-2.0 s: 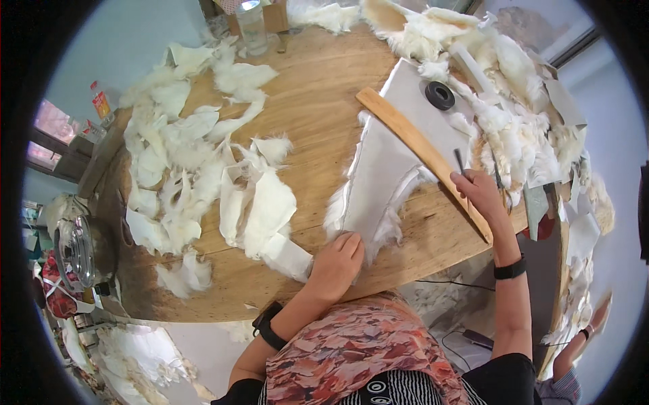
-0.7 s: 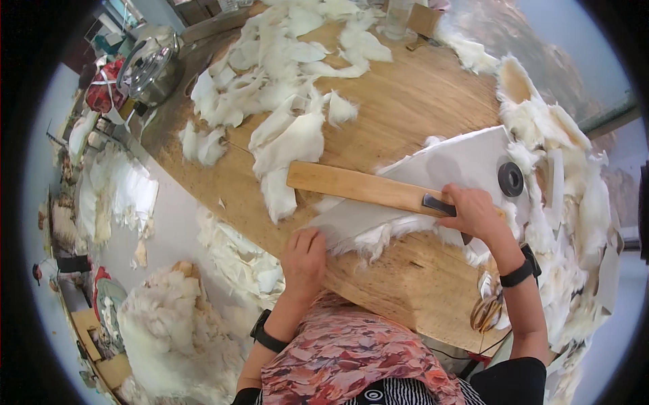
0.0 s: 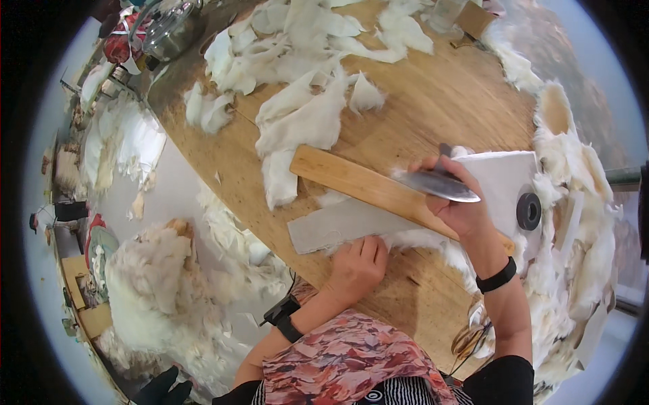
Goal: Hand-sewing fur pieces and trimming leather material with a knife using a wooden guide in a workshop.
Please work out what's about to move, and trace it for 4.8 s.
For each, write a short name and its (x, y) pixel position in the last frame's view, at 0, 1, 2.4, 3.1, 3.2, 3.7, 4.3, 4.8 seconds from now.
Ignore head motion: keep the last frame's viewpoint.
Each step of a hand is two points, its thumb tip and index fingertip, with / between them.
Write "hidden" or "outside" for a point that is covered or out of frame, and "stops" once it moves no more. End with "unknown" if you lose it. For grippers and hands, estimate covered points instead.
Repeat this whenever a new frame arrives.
wide-bladed leather knife: (440, 181) (386, 220) (471, 185) (412, 212) (436, 216) (444, 262) (406, 261) (400, 244)
long wooden guide board: (390, 194) (390, 194) (390, 194) (404, 200) (407, 201) (412, 213) (397, 238) (389, 230)
gray pattern template: (485, 190) (485, 190) (485, 190) (485, 190) (485, 190) (456, 201) (471, 202) (471, 202)
left hand: (376, 252)/(377, 241) (371, 260)/(371, 258) (374, 282)/(382, 267) (297, 255)/(295, 237) (272, 232)/(264, 205) (327, 230)/(328, 204) (326, 247)/(334, 238) (340, 255)/(345, 240)
right hand: (449, 158)/(436, 164) (379, 239)/(369, 232) (450, 179)/(456, 189) (404, 222)/(424, 201) (425, 228)/(442, 204) (426, 274)/(455, 254) (392, 267)/(420, 257) (408, 222)/(395, 219)

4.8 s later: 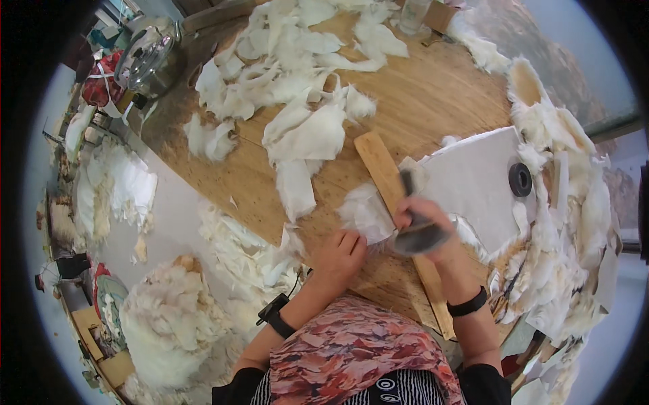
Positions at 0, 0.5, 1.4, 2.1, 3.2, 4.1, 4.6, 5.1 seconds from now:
wide-bladed leather knife: (418, 227) (382, 226) (382, 240) (397, 207) (474, 180) stops
left hand: (361, 254)/(363, 239) (357, 257)/(359, 245) (359, 250)/(357, 245) (316, 244)/(315, 242) (231, 185)/(214, 151) (418, 34)/(388, 8) (419, 31)/(396, 8) (428, 34)/(409, 11)
right hand: (420, 207)/(407, 209) (378, 229)/(376, 218) (377, 246)/(374, 237) (387, 204)/(386, 202) (462, 208)/(464, 194) (409, 216)/(411, 220) (407, 226)/(409, 228) (410, 218)/(411, 221)

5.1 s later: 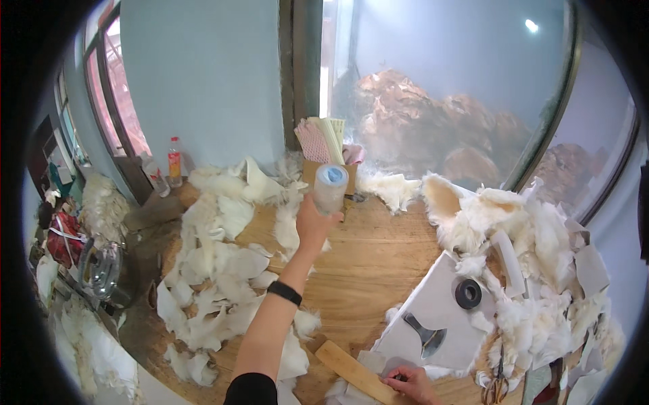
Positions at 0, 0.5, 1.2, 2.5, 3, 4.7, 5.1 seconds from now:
clear drinking bottle: (329, 194) (374, 346) (381, 397) outside outside hidden hidden
round bottle lid with blue label: (333, 176) (389, 346) outside outside outside stops
left hand: (337, 216)/(313, 196) (379, 365)/(358, 337) outside/(361, 385) outside outside unknown
right hand: (383, 381)/(385, 381) (415, 388)/(435, 349) outside/(411, 399) outside/(430, 382) outside/(422, 393) stops

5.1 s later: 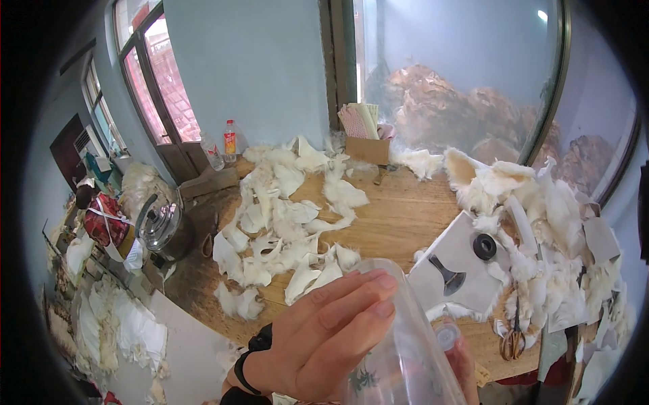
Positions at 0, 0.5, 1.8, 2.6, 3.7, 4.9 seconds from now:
clear drinking bottle: (396, 339) (398, 338) (388, 320) (399, 333) (397, 323) (391, 305)
left hand: (397, 359)/(385, 309) (372, 336)/(376, 309) (355, 313)/(374, 297) (368, 323)/(379, 299) (359, 317)/(374, 297) (376, 315)/(378, 280)
right hand: (459, 341)/(447, 323) (459, 340)/(445, 322) (454, 344)/(440, 323) (447, 346)/(442, 321) stops

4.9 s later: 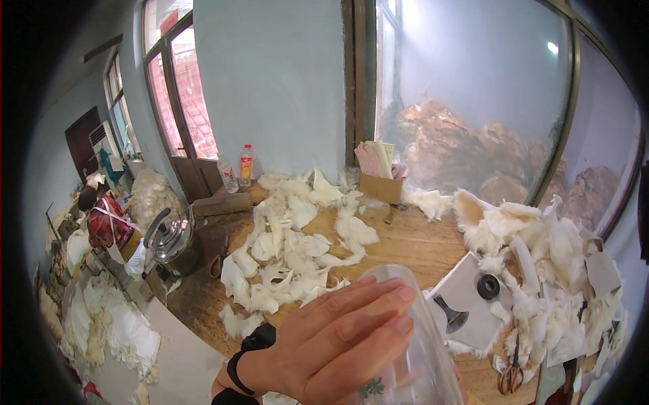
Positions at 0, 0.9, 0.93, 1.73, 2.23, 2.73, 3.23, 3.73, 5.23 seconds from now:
clear drinking bottle: (408, 342) (413, 334) (412, 334) (397, 302) (402, 283) (398, 270) (380, 218) (379, 195) (368, 204)
round bottle lid with blue label: hidden (440, 320) (438, 321) (408, 283) (409, 265) (405, 254) (383, 205) (380, 185) (373, 186)
left hand: (392, 350)/(402, 322) (400, 355)/(400, 320) (399, 355)/(399, 320) (396, 327)/(394, 301) (402, 311)/(392, 285) (395, 298)/(387, 271) (388, 246)/(372, 227) (386, 215)/(367, 200) (358, 376)/(354, 362)
right hand: (443, 379)/(441, 355) (438, 360)/(449, 305) (436, 359)/(443, 308) (400, 317)/(415, 285) (399, 291)/(421, 267) (408, 282)/(420, 258) (409, 331)/(411, 332) (406, 336)/(407, 338) (415, 341)/(416, 330)

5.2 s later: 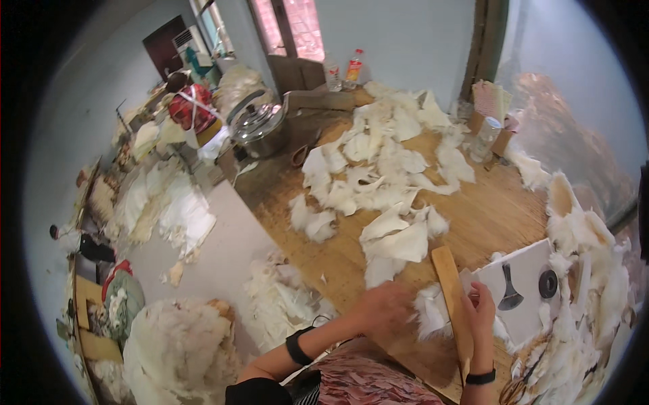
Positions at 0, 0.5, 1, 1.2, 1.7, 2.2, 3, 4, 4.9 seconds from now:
small white fur tuft: (312, 220) (314, 212) (240, 280) hidden hidden hidden hidden hidden hidden
long ragged white fur piece: (379, 245) (379, 245) (379, 245) (379, 245) (385, 244) (357, 237) stops
oblong white fur piece: (406, 243) (406, 243) (406, 243) (406, 243) (406, 243) (406, 243) (428, 250) (406, 286) (394, 313)
left hand: (402, 311)/(405, 295) (323, 232)/(317, 218) (240, 289)/(236, 279) (242, 278)/(229, 261) (375, 237)/(378, 222) (345, 214)/(348, 214) (367, 247)/(369, 232) (391, 280)/(400, 277) (394, 298)/(405, 284)
right hand: (466, 300)/(473, 289) (457, 337)/(475, 315) (455, 341)/(474, 320) (452, 341)/(472, 318) (452, 346)/(472, 323) (421, 283)/(428, 260) (453, 253)/(449, 252) (411, 296)/(419, 278) (414, 316)/(419, 310)

